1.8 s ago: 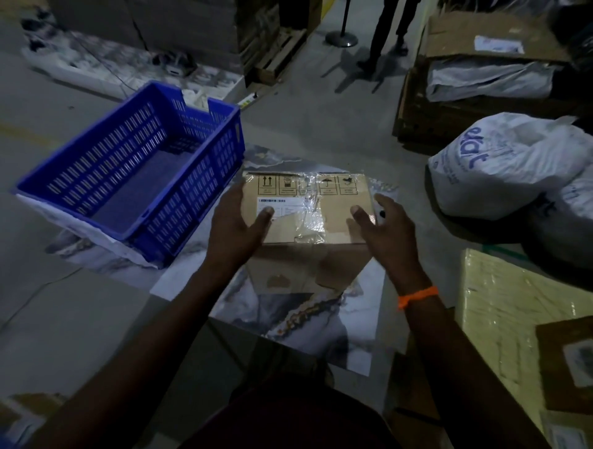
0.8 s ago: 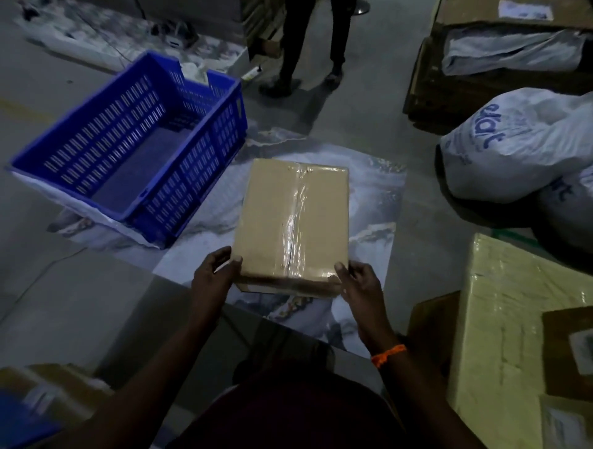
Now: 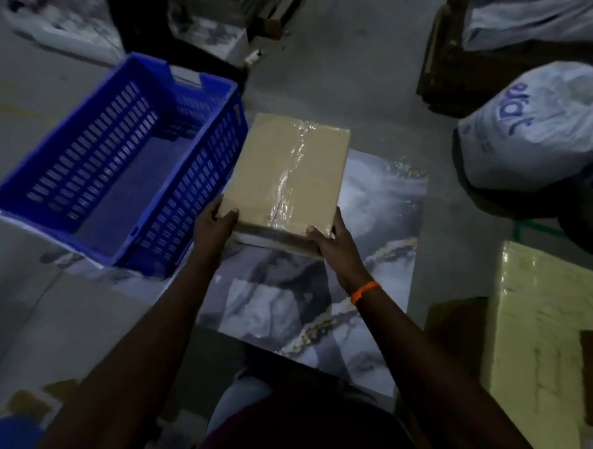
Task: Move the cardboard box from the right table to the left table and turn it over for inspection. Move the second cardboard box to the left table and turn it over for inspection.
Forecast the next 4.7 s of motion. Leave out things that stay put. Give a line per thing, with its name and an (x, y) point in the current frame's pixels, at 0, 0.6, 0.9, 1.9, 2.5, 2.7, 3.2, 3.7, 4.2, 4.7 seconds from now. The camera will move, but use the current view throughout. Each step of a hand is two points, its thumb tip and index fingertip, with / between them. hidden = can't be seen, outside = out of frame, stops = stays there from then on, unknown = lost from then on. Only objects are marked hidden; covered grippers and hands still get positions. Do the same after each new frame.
brown cardboard box with clear tape: (285, 182) (281, 172) (281, 173) (259, 152) stops
left hand: (238, 210)/(229, 199) (215, 188)/(212, 192) (212, 188)/(207, 189) (388, 404)/(388, 385) outside outside outside outside outside outside
right hand: (307, 227)/(325, 202) (280, 204)/(298, 182) (275, 205)/(299, 186) (423, 410)/(434, 386) outside outside outside outside outside outside

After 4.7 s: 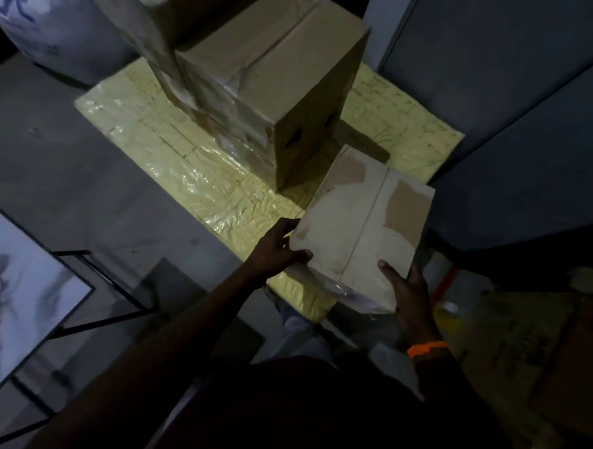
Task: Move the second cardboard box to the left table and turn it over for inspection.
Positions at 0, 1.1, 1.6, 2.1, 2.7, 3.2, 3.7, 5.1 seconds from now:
PICO cardboard box with pale patches: (361, 230) (7, 297) (10, 300) (13, 300) outside outside outside (35, 281)
left hand: (313, 252)/(303, 225) outside outside outside outside outside outside outside
right hand: (380, 265)/(393, 251) outside outside outside outside outside outside outside

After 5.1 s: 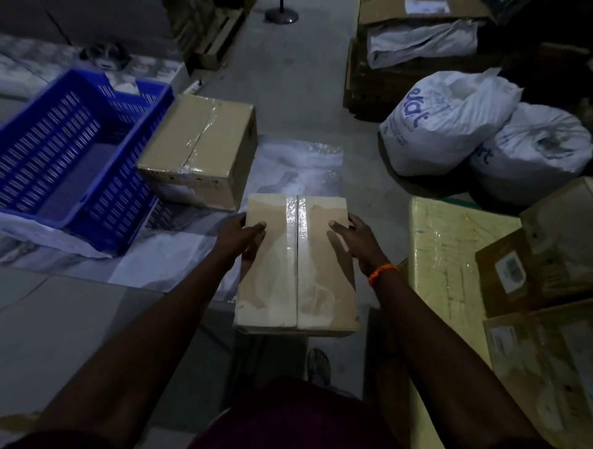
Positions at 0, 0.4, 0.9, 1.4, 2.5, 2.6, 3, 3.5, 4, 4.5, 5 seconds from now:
PICO cardboard box with pale patches: (296, 263) (303, 234) (295, 235) (304, 236) (226, 269) (233, 269) (238, 267) (274, 261) (275, 276) (282, 269) (294, 270)
left hand: (263, 223)/(259, 215) (250, 200)/(240, 186) (232, 250)/(228, 247) (281, 240)/(276, 220) (152, 289)/(145, 273) (155, 289)/(149, 272) (167, 255)/(169, 241) (199, 261)/(197, 251) (203, 266)/(200, 266) (222, 233)/(217, 238) (208, 249)/(210, 235)
right hand: (328, 223)/(334, 218) (345, 193)/(356, 175) (357, 242)/(364, 217) (374, 241)/(364, 225) (290, 261)/(300, 243) (298, 264)/(308, 246) (297, 227)/(297, 229) (356, 244)/(354, 244) (338, 267)/(345, 261) (334, 222)/(334, 222) (381, 225)/(354, 229)

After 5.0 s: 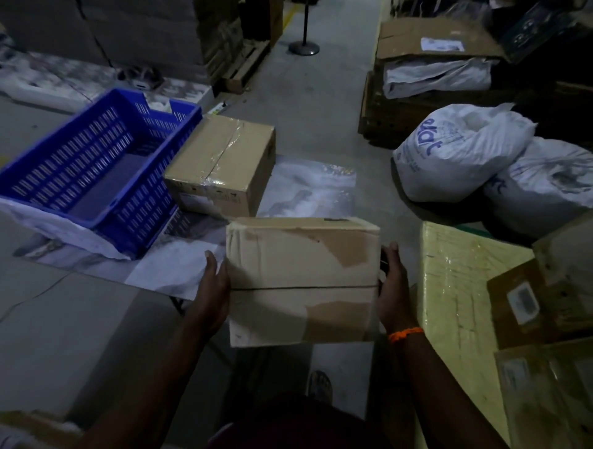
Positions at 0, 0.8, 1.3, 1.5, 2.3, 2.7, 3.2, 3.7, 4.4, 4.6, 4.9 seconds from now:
PICO cardboard box with pale patches: (304, 280) (299, 260) (299, 250) (297, 252) (296, 251) (296, 255) (287, 265) (285, 266) stops
left hand: (224, 254)/(227, 241) (210, 255)/(240, 252) (286, 261)/(280, 234) (287, 265)/(284, 242) (266, 267)/(258, 235) (248, 229)/(239, 220) (217, 261)/(211, 264) (248, 282)/(231, 255) (279, 262)/(271, 236) (280, 272)/(269, 245) (276, 320)/(268, 288)
right hand: (391, 242)/(365, 245) (363, 260)/(358, 247) (300, 260)/(310, 234) (297, 260)/(301, 236) (328, 258)/(342, 233) (344, 223)/(348, 227) (358, 252)/(359, 264) (323, 273)/(336, 252) (292, 256)/(304, 230) (293, 265)/(304, 238) (303, 310)/(312, 278)

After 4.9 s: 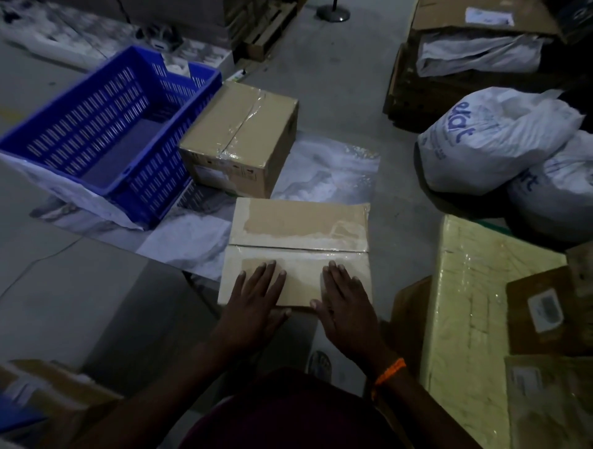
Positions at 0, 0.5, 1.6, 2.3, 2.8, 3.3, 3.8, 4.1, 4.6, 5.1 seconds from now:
PICO cardboard box with pale patches: (296, 255) (297, 255) (313, 232) (315, 249) (315, 246) (312, 249) (314, 246) (315, 245) (316, 233) (305, 252)
left hand: (287, 308)/(281, 273) (285, 316)/(280, 282) (249, 242)/(233, 225) (297, 257)/(294, 228) (295, 247)/(291, 224) (274, 258)/(267, 224) (281, 277)/(280, 243) (283, 280)/(283, 249) (263, 222)/(247, 195) (247, 277)/(231, 258)
right hand: (315, 300)/(326, 268) (318, 304)/(327, 274) (367, 248)/(388, 236) (315, 252)/(332, 222) (311, 246)/(317, 219) (348, 247)/(367, 220) (324, 282)/(333, 251) (326, 279)/(333, 252) (372, 209)/(378, 207) (359, 267)/(371, 267)

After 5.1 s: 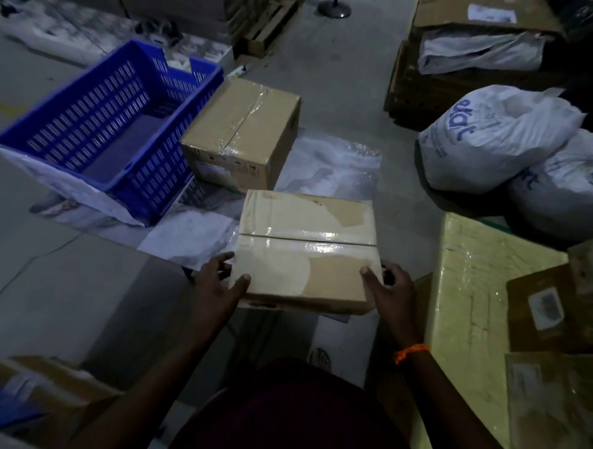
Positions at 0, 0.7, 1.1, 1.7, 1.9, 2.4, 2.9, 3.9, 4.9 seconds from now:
PICO cardboard box with pale patches: (308, 250) (307, 252) (309, 250) (308, 249) (308, 249) (311, 253) (303, 246) (311, 205) (312, 212)
left hand: (250, 274)/(234, 255) (300, 240)/(295, 219) (303, 241)/(295, 218) (282, 299)/(283, 270) (283, 293)/(283, 269) (343, 234)/(335, 195) (308, 192)/(303, 176) (273, 198)/(267, 164) (285, 244)/(282, 212)
right hand: (362, 265)/(373, 265) (312, 234)/(329, 213) (313, 236)/(329, 213) (327, 298)/(337, 271) (330, 296)/(342, 269) (384, 293)/(366, 299) (395, 247)/(371, 244) (348, 199)/(363, 179) (335, 241)/(345, 212)

